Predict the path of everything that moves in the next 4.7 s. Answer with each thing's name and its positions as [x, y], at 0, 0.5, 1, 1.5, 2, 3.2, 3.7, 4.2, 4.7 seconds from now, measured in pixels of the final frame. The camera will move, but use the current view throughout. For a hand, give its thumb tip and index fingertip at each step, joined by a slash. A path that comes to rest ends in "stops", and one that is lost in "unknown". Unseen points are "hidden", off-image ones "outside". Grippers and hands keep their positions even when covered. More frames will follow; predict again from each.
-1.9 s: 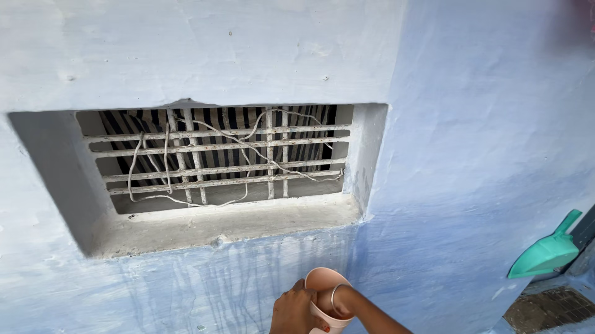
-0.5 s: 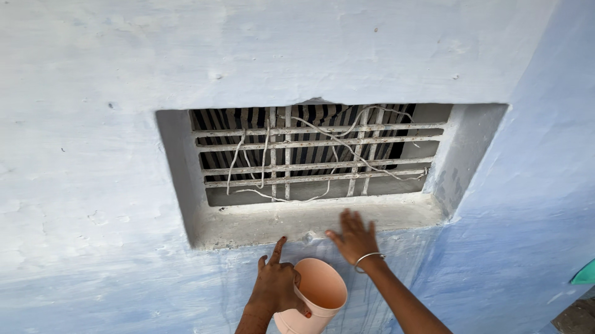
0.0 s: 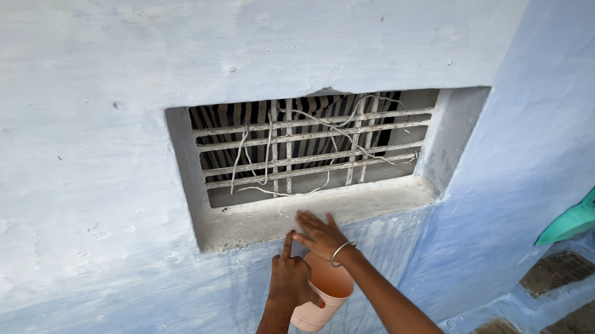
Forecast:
peach plastic mug: [322, 290] [324, 294] [319, 296] [331, 304] [311, 313] [294, 317] [341, 283] [339, 229] [333, 244]
left hand: [319, 308]/[305, 285] [325, 308]/[310, 287] [321, 312]/[312, 288] [325, 333]/[317, 301] outside/[292, 315] outside/[286, 309] [333, 318]/[324, 284] [325, 266]/[317, 237] [306, 274]/[306, 249]
right hand: [298, 237]/[302, 216] [321, 222]/[343, 203] [327, 293]/[329, 301] [322, 310]/[328, 314] [246, 238]/[239, 227] [310, 260]/[325, 259] [320, 287]/[323, 297] [315, 231]/[317, 236] [313, 255]/[316, 252]

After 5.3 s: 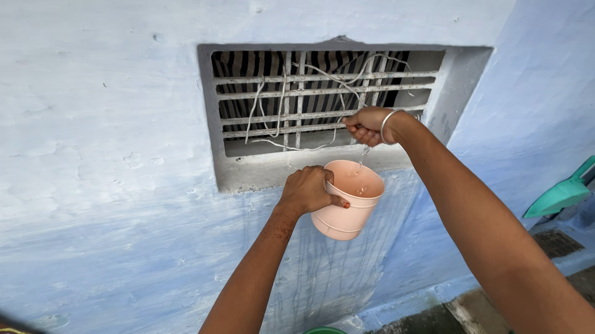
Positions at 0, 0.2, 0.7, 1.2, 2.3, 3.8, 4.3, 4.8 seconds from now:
peach plastic mug: [347, 199] [346, 221] [302, 247] [297, 239] [319, 153] [342, 180] [304, 183] [327, 221]
left hand: [346, 215]/[329, 193] [345, 224]/[329, 201] [300, 255]/[290, 232] [299, 242]/[281, 227] [316, 178]/[304, 159] [277, 195]/[251, 176] [266, 196]/[250, 184] [281, 208]/[289, 209]
right hand: [343, 117]/[357, 127] [345, 101]/[346, 116] [324, 177]/[327, 174] [305, 173]/[322, 158] [332, 137]/[341, 131] [326, 131]/[327, 131] [303, 139]/[303, 140] [310, 177]/[312, 178]

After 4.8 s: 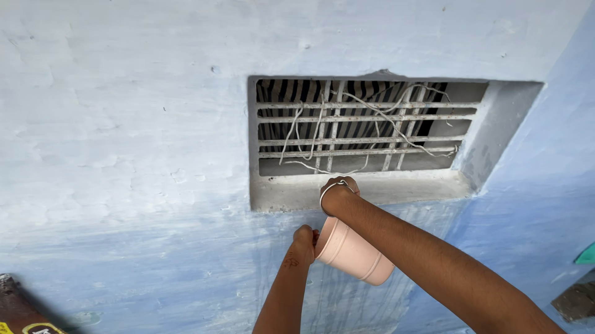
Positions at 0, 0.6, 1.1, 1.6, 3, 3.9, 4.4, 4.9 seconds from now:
peach plastic mug: [354, 249] [354, 214] [343, 197] [340, 194] [363, 191] [428, 180] [424, 181] [423, 182]
left hand: [309, 231]/[316, 232] [287, 178]/[285, 176] [248, 193]/[254, 160] [300, 176]/[294, 188] [361, 166]/[364, 156] [412, 158]/[415, 149] [406, 158]/[409, 151] [405, 159]/[408, 151]
right hand: [339, 203]/[342, 203] [371, 179]/[372, 184] [370, 172]/[372, 180] [365, 168]/[361, 170] [396, 205]/[397, 202] [479, 143]/[482, 124] [479, 146]/[481, 124] [471, 153]/[470, 139]

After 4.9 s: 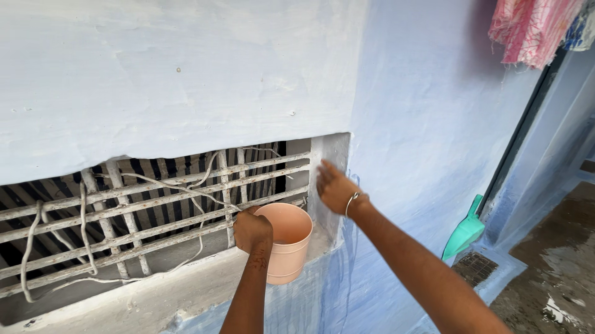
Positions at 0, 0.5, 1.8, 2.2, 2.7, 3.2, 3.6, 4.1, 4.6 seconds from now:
peach plastic mug: [283, 243] [286, 244] [274, 240] [276, 240] [276, 240] [271, 240] [238, 274] outside outside
left hand: [255, 220]/[259, 208] [259, 221]/[262, 209] [286, 215]/[291, 203] [280, 204]/[283, 204] [282, 201]/[286, 204] [258, 218]/[263, 203] [200, 258]/[208, 241] outside outside
right hand: [324, 197]/[321, 180] [331, 217]/[330, 208] [313, 204]/[324, 208] [334, 191]/[331, 165] [343, 234]/[337, 202] [309, 240]/[306, 224] [252, 291]/[255, 278] outside outside

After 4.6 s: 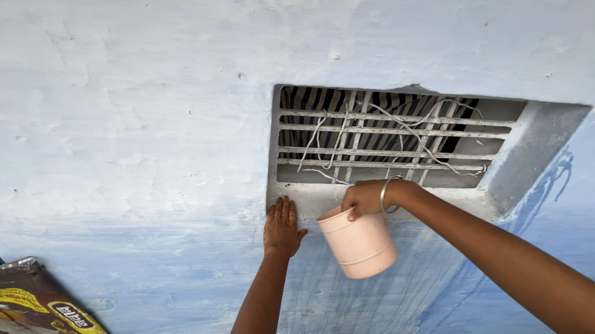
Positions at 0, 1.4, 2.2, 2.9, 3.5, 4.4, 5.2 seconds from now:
peach plastic mug: [357, 241] [341, 175] [355, 178] [398, 213] [423, 197] [411, 200] [412, 220]
left hand: [305, 230]/[291, 201] [267, 180]/[273, 145] [274, 175]/[285, 133] [321, 228]/[312, 211] [344, 246]/[341, 214] [348, 244]/[339, 229] [330, 288]/[337, 249]
right hand: [348, 223]/[346, 218] [325, 153]/[314, 147] [338, 149]/[327, 149] [373, 199]/[369, 187] [402, 187]/[410, 179] [388, 185]/[399, 189] [389, 240]/[398, 238]

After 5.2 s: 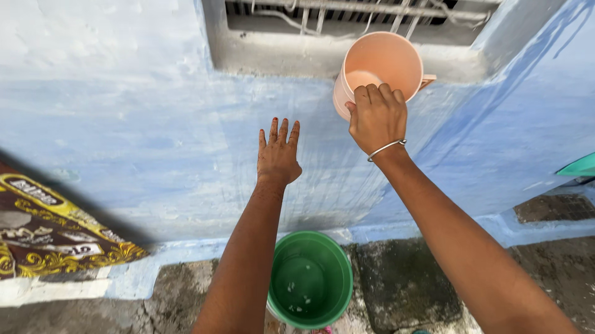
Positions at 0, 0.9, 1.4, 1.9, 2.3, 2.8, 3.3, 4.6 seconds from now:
peach plastic mug: [377, 78] [307, 227] [307, 243] [328, 239] [324, 251] [325, 255] [312, 254] [369, 151]
left hand: [283, 161]/[294, 122] [292, 227]/[288, 214] [287, 243]/[286, 227] [284, 250]/[281, 237] [292, 242]/[290, 221] [292, 255]/[294, 232] [292, 256]/[292, 234] [349, 136]/[339, 142]
right hand: [348, 104]/[358, 101] [316, 232]/[316, 213] [323, 237]/[326, 225] [326, 244]/[330, 232] [325, 260]/[322, 246] [321, 267]/[316, 252] [325, 258]/[320, 245] [423, 119]/[405, 116]

